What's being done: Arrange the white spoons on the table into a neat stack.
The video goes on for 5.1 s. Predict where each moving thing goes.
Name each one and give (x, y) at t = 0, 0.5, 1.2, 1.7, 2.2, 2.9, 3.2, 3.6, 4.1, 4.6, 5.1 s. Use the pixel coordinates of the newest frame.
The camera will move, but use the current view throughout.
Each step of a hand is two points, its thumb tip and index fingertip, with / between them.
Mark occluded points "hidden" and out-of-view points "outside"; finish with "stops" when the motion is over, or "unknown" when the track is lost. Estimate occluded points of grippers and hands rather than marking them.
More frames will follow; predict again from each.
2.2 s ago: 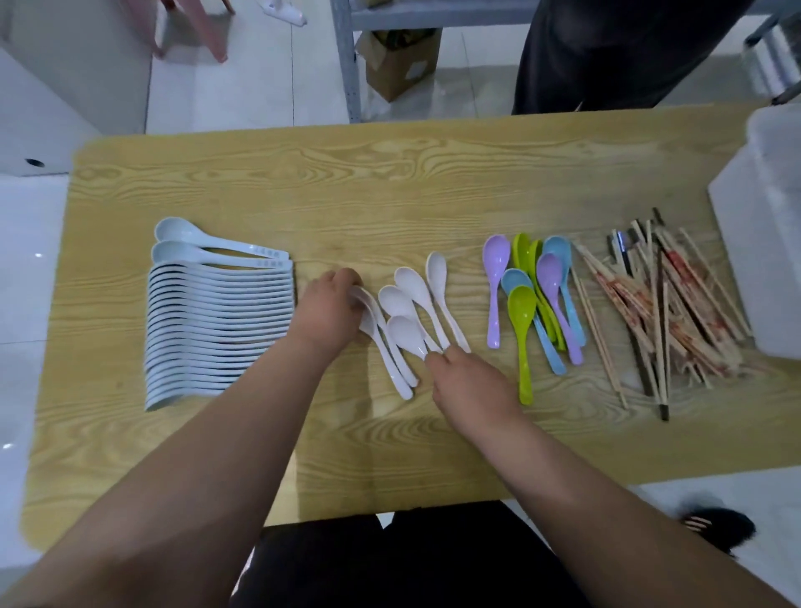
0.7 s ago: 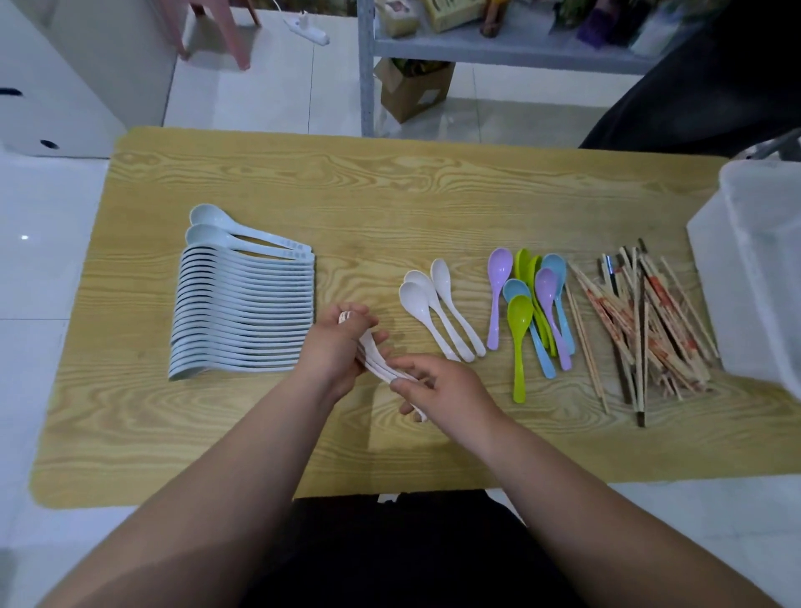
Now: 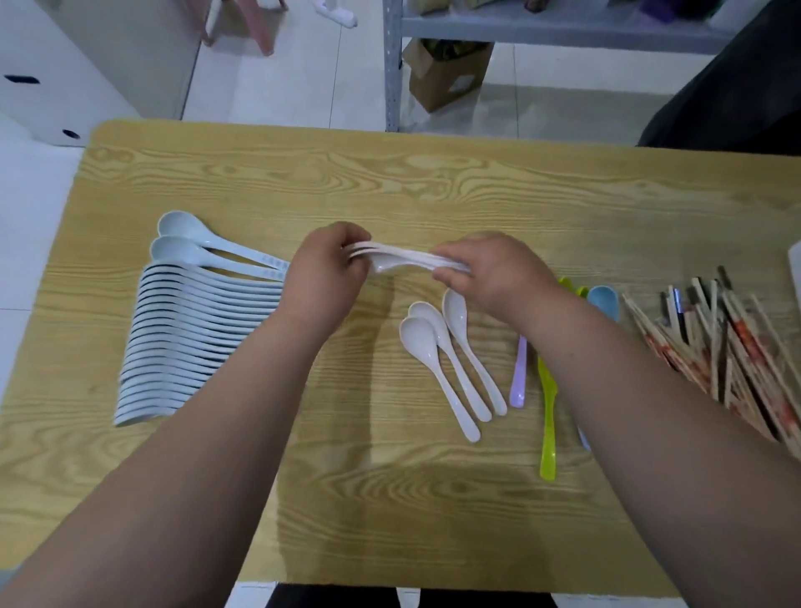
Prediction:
white spoons: (403, 257) (410, 254) (410, 256) (412, 256) (412, 256) (412, 256) (412, 256) (412, 256) (412, 256) (410, 254) (401, 279)
white spoons: (454, 364) (454, 364) (454, 364) (443, 359) (417, 412) (404, 453) (405, 421) (402, 385) (400, 363) (409, 301) (400, 294)
left hand: (359, 258)/(367, 240) (371, 263)/(376, 232) (376, 267)/(370, 232) (416, 329)/(416, 299) (383, 359)/(376, 351) (405, 351)/(401, 346) (384, 360)/(385, 342) (371, 366)/(379, 354) (365, 367)/(374, 342) (377, 302)/(375, 292) (370, 297)/(372, 268)
right hand: (438, 267)/(434, 248) (436, 261)/(431, 244) (441, 265)/(446, 241) (459, 386)/(453, 356) (453, 402)/(458, 375) (408, 443)/(393, 412) (425, 445)/(406, 405) (430, 404)/(425, 370) (426, 376)/(426, 349) (436, 307)/(433, 293) (429, 301)/(423, 273)

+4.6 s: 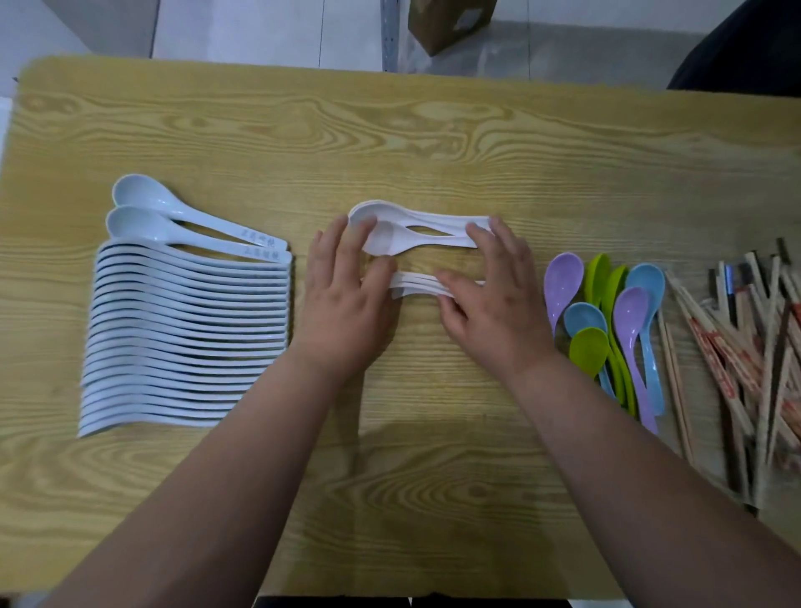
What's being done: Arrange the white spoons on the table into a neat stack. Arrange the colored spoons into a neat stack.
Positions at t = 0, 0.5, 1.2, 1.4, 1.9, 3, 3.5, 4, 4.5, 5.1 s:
white spoons: (419, 227) (408, 257) (418, 246) (416, 235) (410, 231) (416, 229) stops
white spoons: (419, 285) (409, 276) (418, 265) (417, 255) (411, 253) (416, 256) (423, 262) stops
green spoon: (588, 352) (588, 352) (588, 352) (588, 352) (588, 352) (588, 352) (588, 352) (563, 387) (569, 353) (484, 469)
pair of green spoons: (607, 313) (607, 313) (607, 313) (607, 313) (607, 313) (607, 313) (607, 313) (607, 313) (607, 313) (612, 334)
left hand: (381, 285)/(378, 273) (372, 278)/(374, 245) (376, 280)/(384, 232) (376, 265)/(382, 221) (381, 256)/(380, 214) (399, 255)/(367, 202) (406, 277)/(379, 211) (593, 384)/(571, 364) (586, 372)/(584, 386) (543, 438)/(544, 417)
right hand: (450, 290)/(446, 273) (441, 283)/(434, 249) (447, 273)/(458, 238) (446, 263)/(458, 227) (443, 254)/(453, 219) (441, 259)/(463, 214) (480, 305)/(485, 259) (625, 416)/(632, 388) (624, 382)/(639, 365) (645, 395)/(654, 377)

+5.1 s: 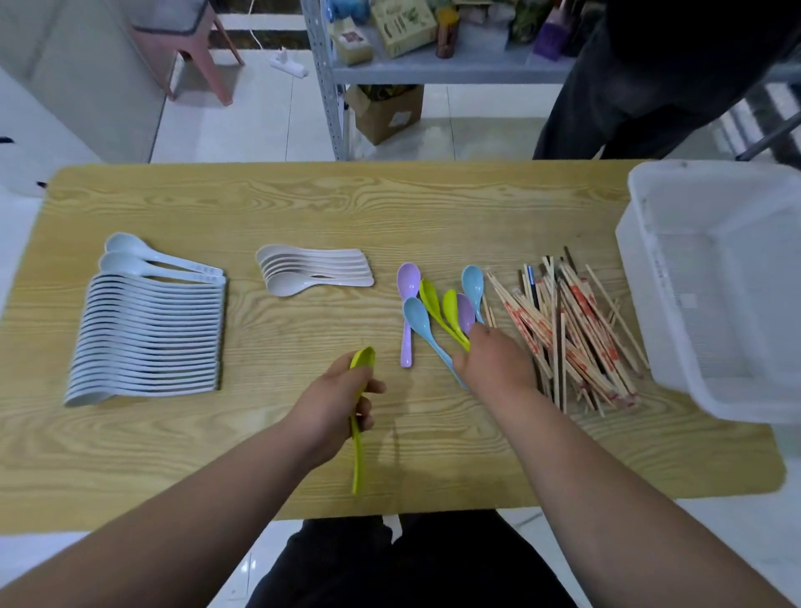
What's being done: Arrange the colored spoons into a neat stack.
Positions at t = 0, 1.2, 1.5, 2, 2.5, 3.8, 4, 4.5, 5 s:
green spoon: (358, 414) (310, 416) (341, 418) (378, 415) (404, 407) (307, 330) (306, 327) (304, 334) (301, 339)
pair of green spoons: (444, 313) (316, 409) (348, 414) (386, 409) (410, 402) (306, 322) stops
left hand: (372, 369)/(378, 359) (304, 358)/(322, 359) (349, 351)/(347, 334) (382, 361)/(374, 344) (401, 358)/(393, 339) (280, 337)/(290, 316) (280, 334)/(285, 313) (296, 335)/(276, 302) (289, 335)/(262, 297)
right hand: (464, 351)/(475, 341) (322, 427)/(316, 394) (341, 438)/(343, 387) (469, 361)/(469, 345) (444, 357)/(448, 362) (341, 332)/(344, 310) (350, 334)/(346, 308) (345, 335)/(348, 305) (337, 344)/(347, 308)

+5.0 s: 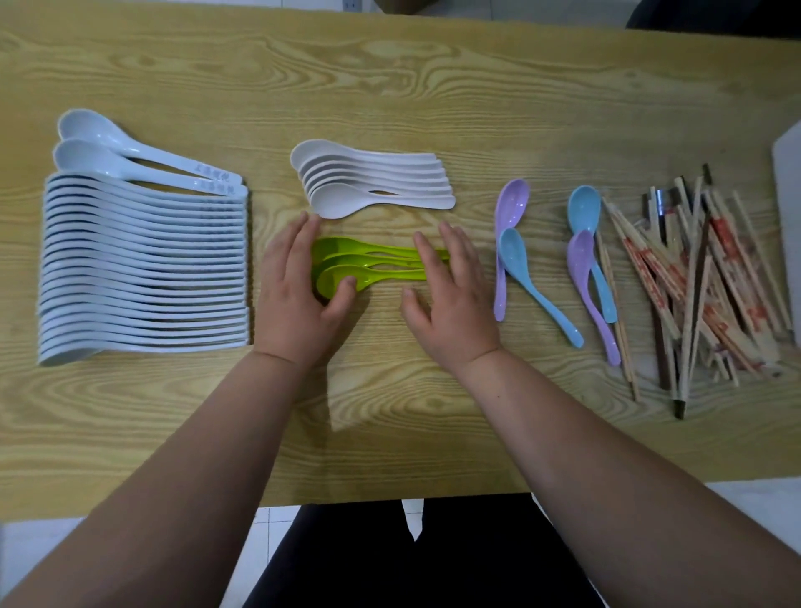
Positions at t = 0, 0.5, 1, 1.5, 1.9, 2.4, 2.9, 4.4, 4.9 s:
blue spoon: (533, 288) (533, 288) (544, 294) (525, 338) (481, 348) (443, 374) (434, 378) (316, 408) (308, 398)
blue spoon: (592, 249) (592, 249) (590, 241) (560, 324) (485, 338) (453, 367) (443, 373) (328, 397) (315, 390)
purple spoon: (504, 241) (504, 241) (504, 241) (504, 241) (504, 241) (504, 241) (504, 241) (349, 363) (334, 358)
purple spoon: (588, 293) (588, 293) (588, 293) (588, 293) (588, 293) (572, 275) (548, 222) (348, 392) (328, 382)
left hand: (347, 274)/(306, 218) (513, 228)/(504, 188) (522, 238)/(517, 231) (490, 265)/(494, 267) (458, 238)/(464, 259) (425, 281)/(436, 263) (421, 281)/(430, 278) (327, 292)/(296, 268) (300, 301)/(274, 278)
right hand: (409, 288)/(420, 238) (586, 302)/(590, 276) (614, 290)/(610, 291) (606, 372)/(602, 375) (519, 395)/(503, 344) (573, 328)/(581, 299) (546, 260)/(546, 252) (343, 413)/(354, 410) (340, 463)/(324, 437)

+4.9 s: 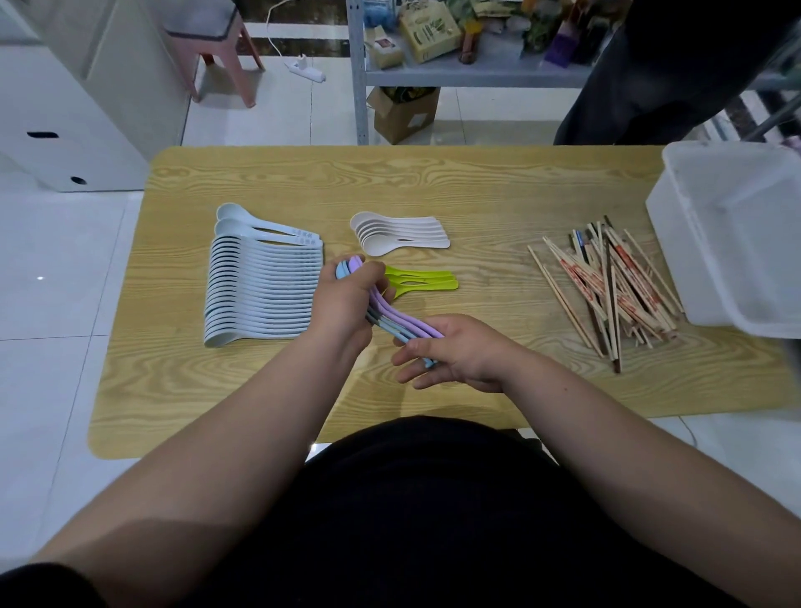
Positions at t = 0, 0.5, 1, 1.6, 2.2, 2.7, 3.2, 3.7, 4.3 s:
blue spoon: (384, 322) (411, 330) (414, 325) (410, 297) (406, 290) stops
blue spoon: (388, 317) (412, 332) (414, 329) (410, 301) (407, 293) (407, 294) stops
purple spoon: (392, 313) (410, 338) (415, 337) (410, 308) (408, 301) stops
purple spoon: (396, 310) (407, 337) (416, 335) (411, 306) (409, 300) (408, 299) (408, 301) stops
left hand: (383, 269)/(370, 260) (375, 330)/(377, 336) (395, 334)/(388, 318) (399, 307)/(383, 297) (393, 299)/(391, 276) (392, 297)/(382, 274) (395, 298)/(384, 273) stops
right hand: (404, 346)/(394, 340) (438, 348)/(428, 321) (436, 336)/(435, 320) (432, 303)/(425, 289) (430, 297)/(418, 278) (426, 298)/(426, 274) (426, 298)/(428, 274) (419, 299)/(428, 277) (414, 304)/(417, 275)

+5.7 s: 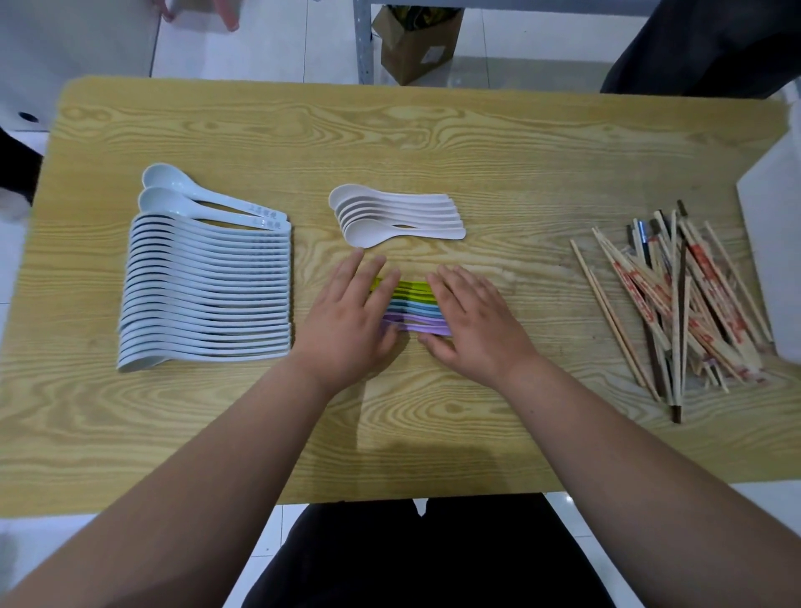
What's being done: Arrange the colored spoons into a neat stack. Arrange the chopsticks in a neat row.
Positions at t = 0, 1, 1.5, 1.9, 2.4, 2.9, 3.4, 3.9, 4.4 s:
green spoon: (411, 297) (394, 294) stops
pair of green spoons: (411, 287) (390, 284) stops
pair of wooden chopsticks: (616, 321) (606, 325) (573, 299) (561, 342) (548, 339) (553, 331) (542, 321) (571, 337) (559, 339)
wrapped chopsticks with red print: (641, 291) (641, 291) (639, 279) (623, 270) (600, 275) (605, 264) (632, 235) (571, 335) (551, 329)
left hand: (394, 322)/(387, 277) (617, 303)/(572, 291) (567, 321)/(547, 314) (572, 320)/(556, 328) (558, 314)/(563, 322) (570, 313)/(569, 313) (558, 296)/(564, 301) (587, 308)/(592, 312) (567, 287)/(562, 298)
right hand: (422, 333)/(435, 278) (675, 322)/(698, 282) (662, 315)/(671, 275) (633, 294)/(654, 268) (626, 292)/(632, 278) (613, 272)/(623, 283) (626, 245)/(632, 254) (595, 334)/(591, 318) (608, 371)/(591, 391)

